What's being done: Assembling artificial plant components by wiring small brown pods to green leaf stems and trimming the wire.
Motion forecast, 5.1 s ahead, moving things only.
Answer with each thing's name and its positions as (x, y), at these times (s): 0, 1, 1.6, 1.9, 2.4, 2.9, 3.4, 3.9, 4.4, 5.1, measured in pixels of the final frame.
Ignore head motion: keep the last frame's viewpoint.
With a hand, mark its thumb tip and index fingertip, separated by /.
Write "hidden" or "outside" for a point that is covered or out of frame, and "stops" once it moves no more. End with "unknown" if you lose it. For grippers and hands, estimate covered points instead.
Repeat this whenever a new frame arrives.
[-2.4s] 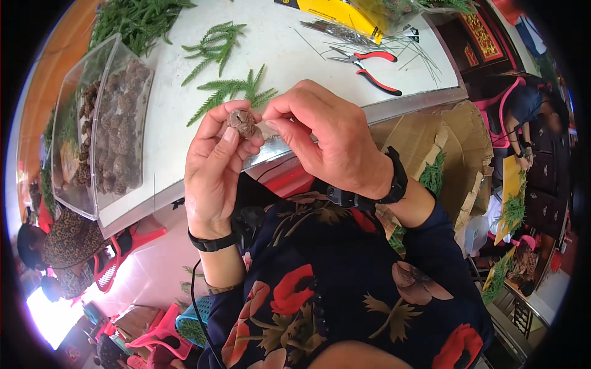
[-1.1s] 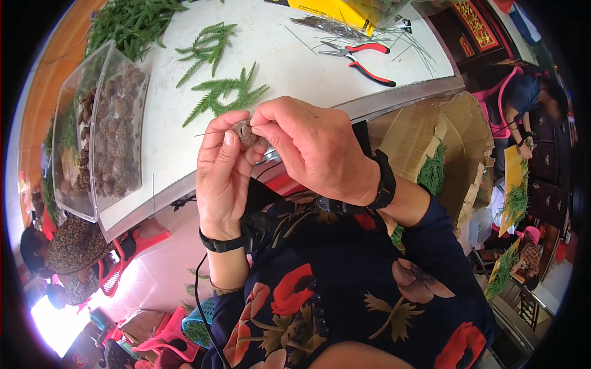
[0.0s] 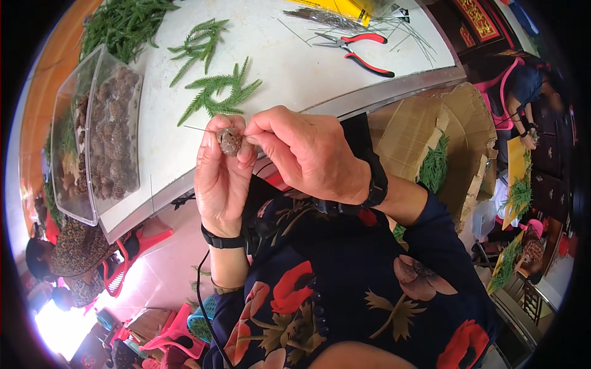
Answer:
small brown pine cone: (229, 141) (239, 140) (250, 157) (254, 167) (256, 167) (256, 162) (254, 163) (260, 158) (257, 158) (252, 158)
thin metal wire: (208, 130) (221, 131) (230, 148) (238, 151) (251, 150) (247, 136) (252, 134) (251, 127) (261, 132) hidden
left hand: (204, 140)/(221, 122) (221, 134)/(226, 122) (226, 152)/(237, 141) (233, 154)/(247, 146) (241, 152)/(251, 146) (244, 150)/(247, 144) (243, 148)/(241, 137) (252, 147)/(266, 145) (252, 150)/(259, 149) (244, 152)/(264, 152)
right hand: (254, 135)/(255, 130) (263, 140)/(263, 140) (272, 136)/(271, 130) (276, 144)/(273, 136) (273, 144)/(271, 136) (249, 140)/(245, 139) (259, 144)/(251, 142) (257, 141)/(256, 141) (270, 142)/(267, 137) (267, 139)/(248, 139)

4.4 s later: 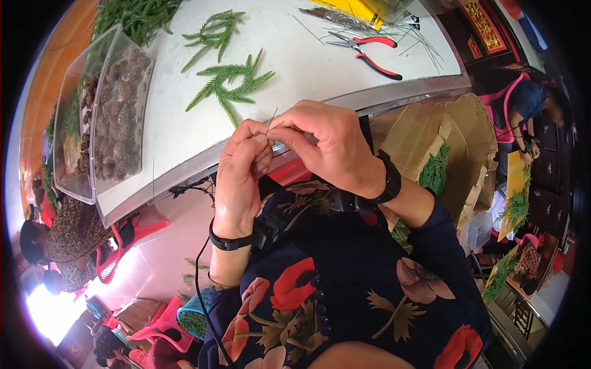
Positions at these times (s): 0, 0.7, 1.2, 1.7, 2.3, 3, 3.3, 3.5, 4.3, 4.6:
small brown pine cone: (265, 146) (260, 146) (256, 134) (259, 133) (265, 132) (270, 122) (272, 126) (290, 116) (298, 113) (301, 114)
thin metal wire: (272, 121) hidden hidden (272, 115) (276, 107) (282, 97) (290, 93) (295, 90) (300, 85) (303, 85)
green artificial leaf sprig: (231, 83) (231, 83) (231, 83) (231, 83) (231, 83) (231, 83) (231, 83) (231, 83) (240, 93) (240, 94)
left hand: (260, 138)/(267, 137) (252, 139)/(272, 141) (264, 139)/(267, 125) (264, 135)/(260, 118) (265, 132)/(274, 123) (280, 129)/(265, 111) (285, 132)/(275, 114) (254, 107)/(249, 92) (215, 93)/(207, 90) (214, 91)/(209, 84)
right hand: (279, 131)/(277, 125) (277, 128)/(259, 126) (279, 123)/(272, 116) (293, 119)/(279, 108) (286, 114)/(274, 113) (281, 102)/(279, 97) (279, 110)/(280, 110) (300, 99)/(300, 101) (307, 93)/(305, 99) (309, 95)/(307, 100)

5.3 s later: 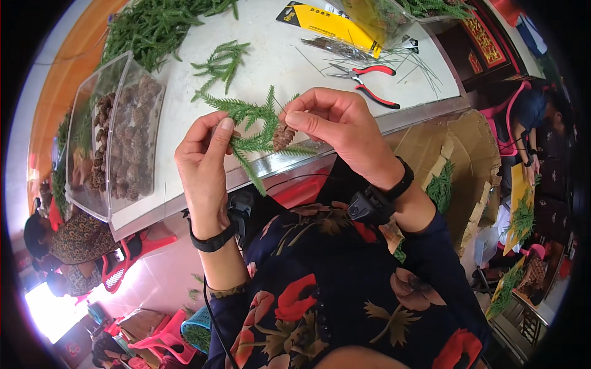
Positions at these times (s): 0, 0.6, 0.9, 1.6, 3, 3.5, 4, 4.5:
small brown pine cone: (283, 137) (283, 139) (283, 136) (280, 142) (285, 163) (287, 160) (282, 155) (278, 151)
green artificial leaf sprig: (252, 126) (258, 125) (255, 124) (260, 119) (264, 143) (265, 139) (273, 141) (272, 146)
left hand: (228, 122)/(229, 115) (228, 125)/(226, 118) (224, 127)/(224, 121) (214, 122)/(206, 110) (256, 136)/(251, 131) (261, 137)/(256, 131) (264, 137)/(267, 135) (249, 135)/(259, 134)
right hand: (289, 119)/(284, 122) (287, 128)/(286, 126) (290, 125)/(287, 122) (284, 136)/(286, 130) (286, 144)/(290, 141) (289, 143)/(292, 141) (287, 141)/(291, 139) (277, 162)/(288, 134)

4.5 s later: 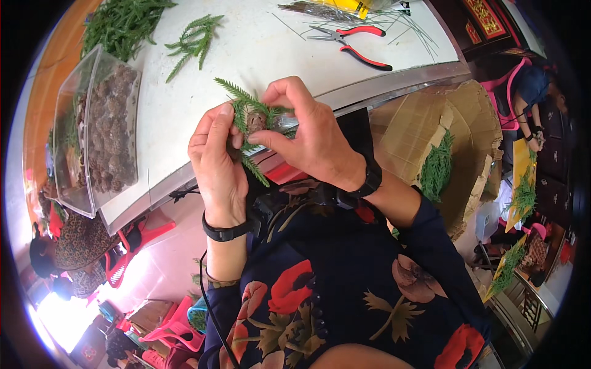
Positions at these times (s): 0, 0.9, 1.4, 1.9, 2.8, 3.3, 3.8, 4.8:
small brown pine cone: (256, 122) (262, 130) (263, 135) (265, 159) (268, 167) (270, 172) (258, 176) (260, 144)
thin metal wire: hidden (245, 109) (245, 112) (254, 114) (270, 118) hidden hidden hidden
green artificial leaf sprig: (249, 117) (260, 127) (265, 133) (269, 172) (284, 145) (278, 174) (272, 182) (258, 142)
left hand: (223, 108)/(235, 106) (250, 125)/(248, 117) (252, 121)/(254, 116) (254, 132)/(259, 128) (275, 134)/(275, 131) (266, 149)/(275, 144) (258, 149)/(268, 143) (247, 128)/(250, 124)
right hand: (256, 134)/(265, 102) (259, 146)/(274, 110) (267, 108)/(266, 99) (269, 127)/(261, 120) (287, 119)/(283, 108) (286, 131)/(278, 128) (282, 142)/(274, 137) (270, 148)/(272, 128)

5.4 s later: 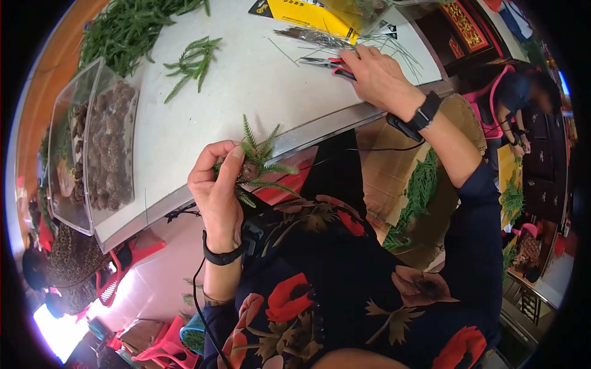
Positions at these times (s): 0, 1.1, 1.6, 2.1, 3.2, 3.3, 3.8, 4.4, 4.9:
small brown pine cone: (248, 171) (242, 208) (244, 203) (240, 211) (237, 196) (242, 197) hidden hidden hidden
green artificial leaf sprig: (255, 164) (257, 213) (259, 209) (258, 215) (253, 209) (254, 208) (250, 167) (243, 169) (252, 179)
red and black pliers: (336, 65) (288, 145) (286, 142) (283, 152) (287, 136) (289, 135) (283, 130) (285, 141) (283, 144)
left hand: (233, 152)/(239, 148) (232, 180)/(245, 177) (237, 168)/(244, 163) (237, 181)/(251, 177) (234, 168)/(245, 170) (233, 168)/(242, 171) (242, 160)/(235, 156) (236, 158)/(231, 152) (241, 162)/(237, 152)
right hand: (353, 80)/(345, 56) (305, 156)/(288, 138) (302, 149)/(288, 127) (301, 158)/(288, 142) (306, 136)/(292, 120) (309, 135)/(296, 117) (296, 143)/(310, 129) (294, 158)/(308, 142) (293, 160)/(297, 141)

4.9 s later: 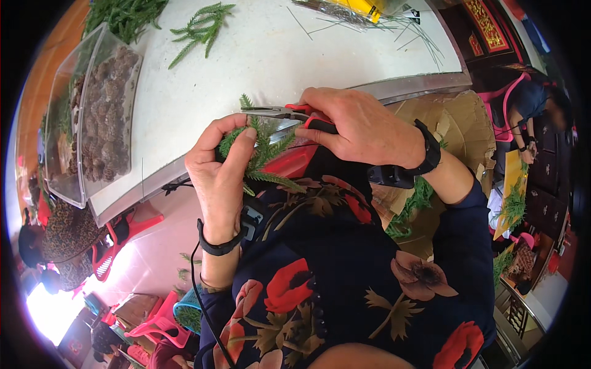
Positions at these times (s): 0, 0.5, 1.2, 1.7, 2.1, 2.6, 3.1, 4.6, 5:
small brown pine cone: hidden hidden hidden hidden hidden (252, 134) (248, 139) (256, 143) (258, 145)
green artificial leaf sprig: (258, 150) (263, 160) (262, 141) (273, 147) (275, 148) (265, 135) (258, 133) (272, 145) (275, 147)
red and black pliers: (294, 114) (296, 110) (297, 116) (302, 110) (304, 96) (297, 110) (297, 113) (305, 125) (306, 127)
left hand: (246, 132)/(243, 120) (254, 135)/(259, 121) (253, 130)/(248, 119) (264, 133)/(260, 115) (263, 131)/(261, 109) (262, 136)/(250, 114) (258, 139)/(246, 116) (267, 146)/(262, 123) (269, 146)/(263, 125)
right hand: (304, 133)/(309, 113) (308, 131)/(311, 112) (306, 137)/(316, 118) (317, 122)/(327, 106) (332, 81)/(338, 69) (321, 130)/(314, 107) (315, 133)/(308, 112) (324, 154)/(319, 128) (324, 154)/(326, 133)

